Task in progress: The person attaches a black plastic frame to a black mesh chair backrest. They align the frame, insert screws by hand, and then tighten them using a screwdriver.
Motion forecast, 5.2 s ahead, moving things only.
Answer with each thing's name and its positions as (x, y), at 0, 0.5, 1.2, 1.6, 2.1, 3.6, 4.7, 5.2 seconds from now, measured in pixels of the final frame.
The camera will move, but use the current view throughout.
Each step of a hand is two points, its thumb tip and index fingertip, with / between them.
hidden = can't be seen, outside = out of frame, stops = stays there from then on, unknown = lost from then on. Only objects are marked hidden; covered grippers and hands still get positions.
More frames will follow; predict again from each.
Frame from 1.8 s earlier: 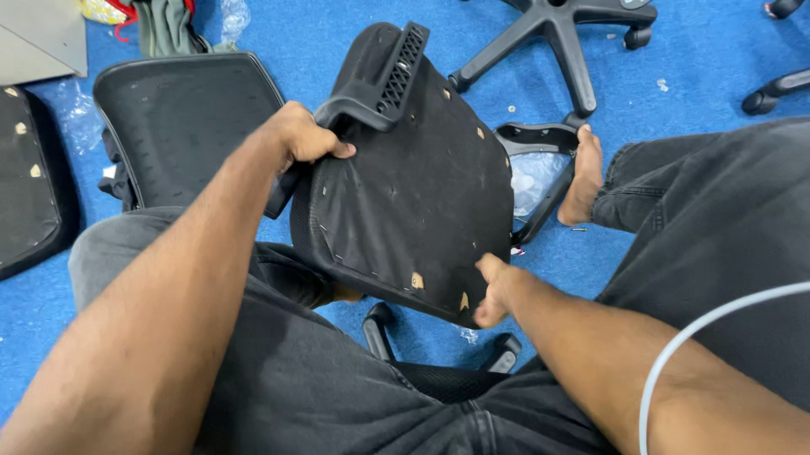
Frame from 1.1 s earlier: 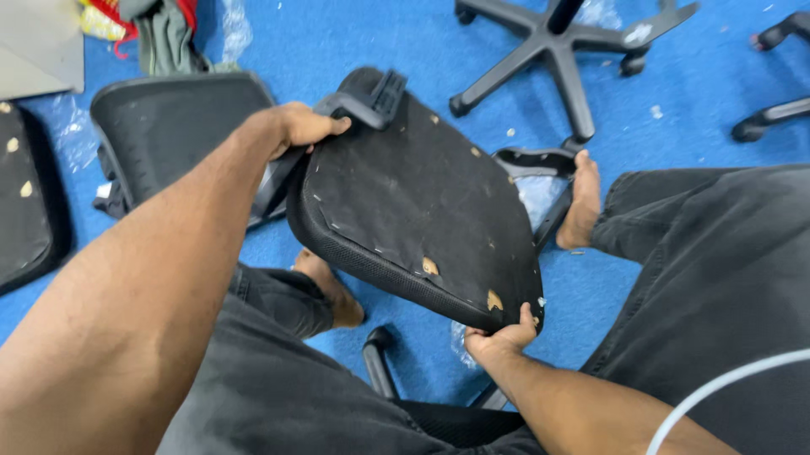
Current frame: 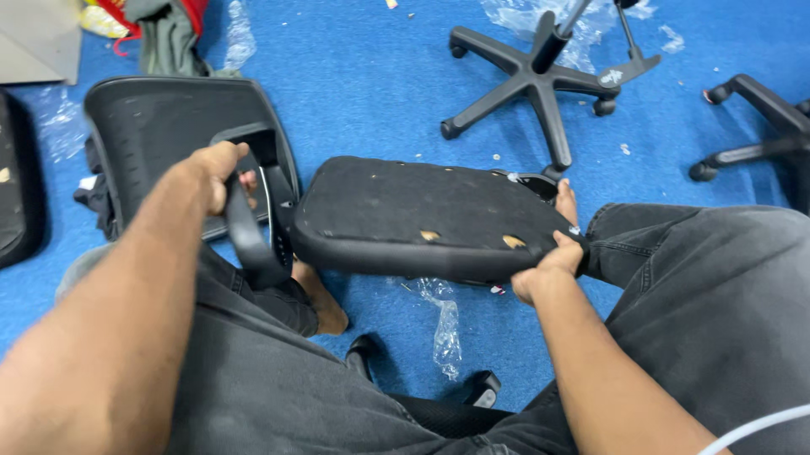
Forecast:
black padded chair cushion: (433, 217) (430, 202) (375, 200) (364, 198) (368, 180) (399, 194) (400, 184) (410, 124)
black loop armrest with silver trim: (257, 202) (314, 250) (321, 243) (309, 216) (305, 153) (285, 161) (302, 166) (313, 198)
left hand: (244, 151)/(252, 165) (313, 185)/(331, 229) (382, 182)/(352, 232) (374, 187)/(346, 209) (348, 163)/(307, 166) (287, 112)/(287, 170) (385, 159)/(339, 200) (323, 177)/(311, 197)
right hand: (554, 230)/(538, 230) (516, 194)/(504, 203) (445, 191)/(430, 224) (510, 216)/(468, 218) (445, 241)/(425, 232) (449, 223)/(435, 212) (439, 202)/(414, 216) (484, 186)/(467, 184)

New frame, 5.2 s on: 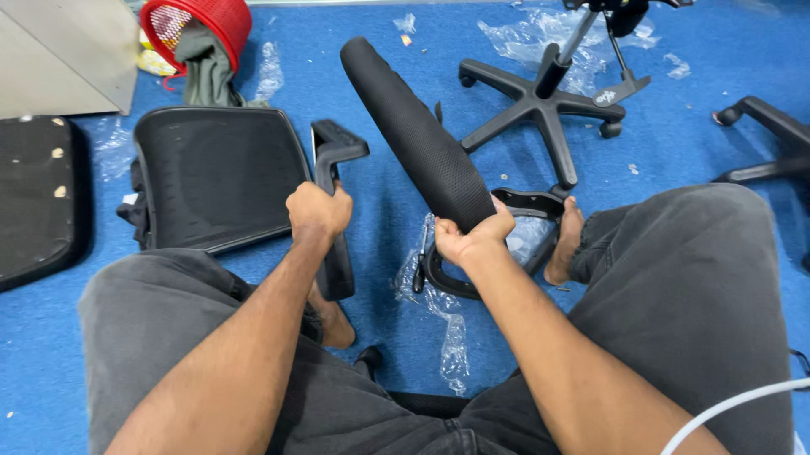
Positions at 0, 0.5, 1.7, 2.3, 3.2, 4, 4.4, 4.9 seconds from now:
black padded chair cushion: (420, 136) (466, 139) (456, 141) (445, 144) (431, 165) (417, 234) (430, 225) (437, 176)
black loop armrest with silver trim: (332, 202) (331, 203) (345, 88) (446, 150) (459, 166) (427, 174) (378, 162) (333, 139)
left hand: (341, 183)/(329, 202) (349, 221)/(343, 219) (308, 111)/(324, 161) (360, 212)/(337, 171) (386, 151)/(353, 93) (359, 112)/(351, 118) (307, 84)/(302, 85) (242, 142)/(248, 143)
right hand: (488, 192)/(472, 191) (575, 172)/(499, 193) (528, 190)/(492, 193) (523, 196)/(505, 204) (505, 219)/(486, 230) (481, 251)/(458, 247) (486, 245)/(463, 245) (517, 211)/(504, 206)

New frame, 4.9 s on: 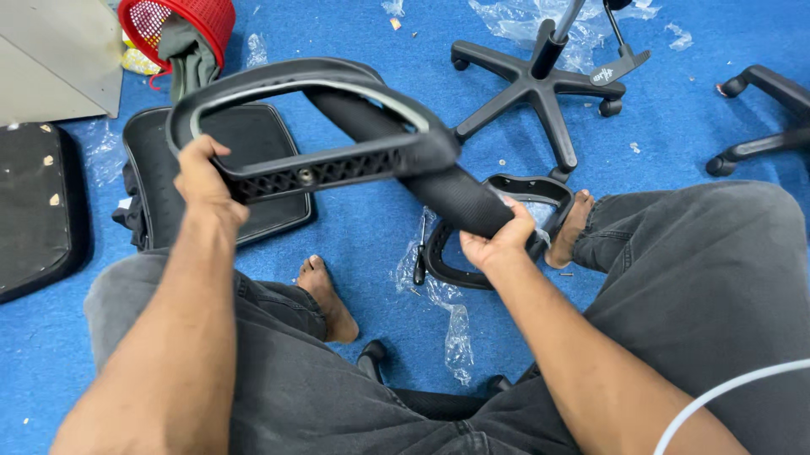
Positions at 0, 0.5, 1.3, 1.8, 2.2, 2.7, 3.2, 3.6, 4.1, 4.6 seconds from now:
black padded chair cushion: (424, 164) (433, 125) (461, 115) (434, 118) (387, 153) (344, 144) (354, 146) (352, 153) (344, 140) (360, 170)
black loop armrest with silver trim: (310, 133) (274, 112) (259, 205) (288, 190) stops
black loop armrest with silver trim: (494, 238) (494, 238) (494, 238) (494, 238) (494, 238) (494, 238) (497, 224) (505, 219) (500, 220) (534, 179)
left hand: (217, 141)/(224, 140) (236, 181)/(248, 185) (267, 222)/(285, 242) (313, 80)/(335, 132) (376, 125)/(319, 151) (328, 116)/(287, 118) (320, 85)/(306, 96) (306, 78)/(283, 91) (338, 129)/(272, 95) (368, 178)/(326, 133)
right hand: (507, 197)/(493, 193) (537, 159)/(513, 159) (539, 147)/(505, 160) (511, 179)/(477, 173) (442, 197)/(429, 221) (479, 238)/(466, 260) (511, 263)/(519, 276) (524, 256)/(536, 268) (545, 201)/(554, 205) (552, 169)/(573, 161)

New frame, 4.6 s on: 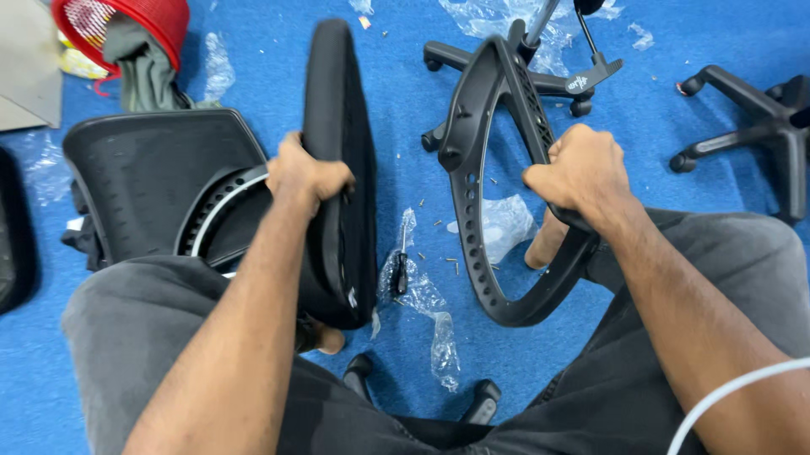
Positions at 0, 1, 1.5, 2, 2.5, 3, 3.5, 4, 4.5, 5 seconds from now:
black padded chair cushion: (342, 177) (391, 210) (391, 210) (374, 185) (381, 192) (384, 223) (383, 184) (385, 182) (387, 174) (383, 192)
black loop armrest with silver trim: (519, 183) (424, 232) (370, 204) (352, 164) (326, 53) (366, 197) (387, 328) (390, 303) (361, 176) (329, 184)
left hand: (351, 184)/(304, 139) (332, 182)/(325, 175) (290, 174)/(294, 182) (276, 136)/(273, 141) (251, 112)/(217, 101) (349, 238)/(335, 184) (454, 256)/(398, 223) (416, 281)/(400, 235) (291, 244)/(323, 214) (222, 210)/(286, 190)
right hand: (536, 172)/(556, 165) (474, 200)/(478, 202) (428, 288)/(418, 266) (347, 322)/(366, 293) (362, 311)/(389, 281) (364, 307)/(392, 283) (370, 319)/(369, 282) (381, 326)/(381, 290) (379, 321)/(386, 300) (374, 323)/(377, 284)

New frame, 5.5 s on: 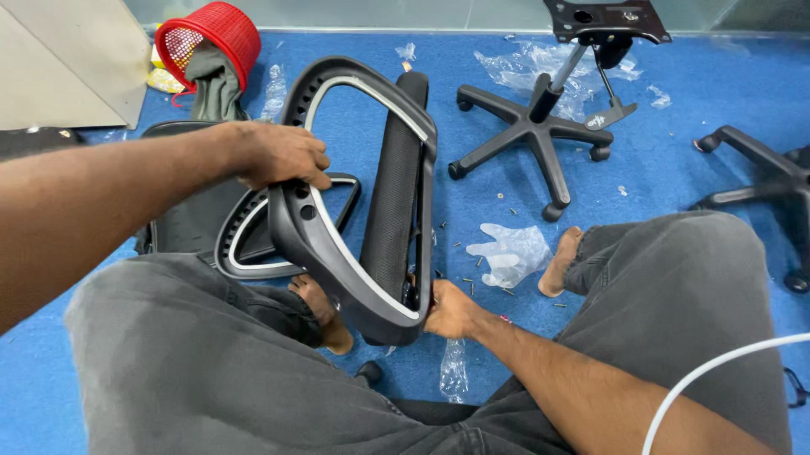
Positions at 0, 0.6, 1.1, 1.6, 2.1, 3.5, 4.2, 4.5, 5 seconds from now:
black padded chair cushion: (395, 202) (393, 201) (391, 221) (387, 205) (380, 204) (396, 213) (385, 234) (378, 253) (376, 249)
black loop armrest with silver trim: (354, 200) (349, 210) (348, 213) (323, 214) (296, 197) (312, 237) (314, 270) (317, 298) (318, 291)
left hand: (268, 186)/(314, 189) (276, 196)/(303, 195) (437, 182)/(366, 173) (421, 201)/(357, 170) (390, 188)/(335, 163) (371, 227)/(328, 196) (368, 219)/(320, 234) (351, 231)/(298, 250) (326, 198)/(307, 221)
right hand: (412, 281)/(394, 286) (414, 223)/(413, 256) (417, 224)/(415, 257) (385, 242)/(393, 266) (405, 270)/(412, 298) (388, 223)/(384, 228) (350, 269)/(379, 272) (344, 286)/(375, 285) (347, 287)/(377, 271)

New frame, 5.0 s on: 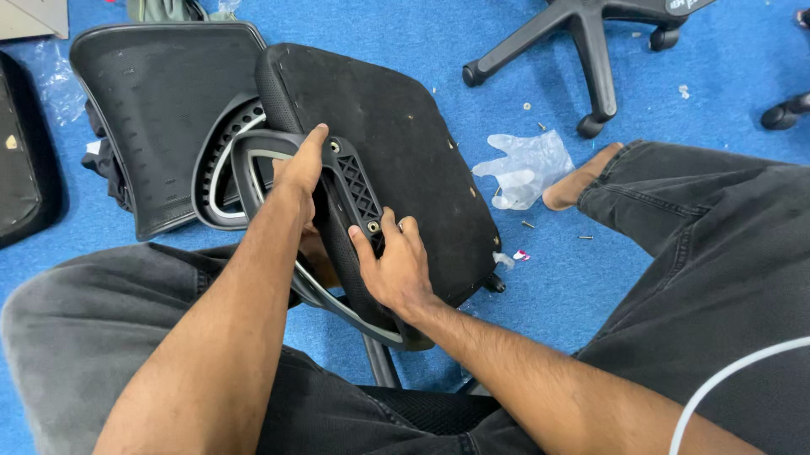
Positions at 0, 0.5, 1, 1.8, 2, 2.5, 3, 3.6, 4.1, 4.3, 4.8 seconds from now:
black padded chair cushion: (386, 183) (391, 179) (396, 180) (403, 180) (400, 184) (400, 181) (409, 178) (406, 172) (404, 179) (404, 171) (409, 157)
black loop armrest with silver trim: (323, 238) (322, 236) (329, 233) (328, 239) (327, 241) (332, 237) (355, 236) (352, 224) (352, 220) stops
left hand: (320, 124)/(303, 152) (332, 140)/(264, 118) (324, 177)/(279, 127) (330, 163)/(308, 138) (327, 164)/(320, 139) (346, 141)/(302, 141) (319, 162)/(283, 218) (353, 210)/(333, 228) (347, 193)/(340, 215) (367, 191)/(372, 200) (385, 160)/(359, 174)
right hand: (355, 234)/(388, 212) (359, 231)/(388, 211) (368, 227)/(386, 226) (364, 228)/(395, 210) (361, 229)/(392, 214) (353, 245)/(396, 222) (395, 248)/(407, 241) (403, 239)/(417, 232) (407, 238)/(419, 236) (403, 233)/(415, 228) (410, 233)/(434, 228)

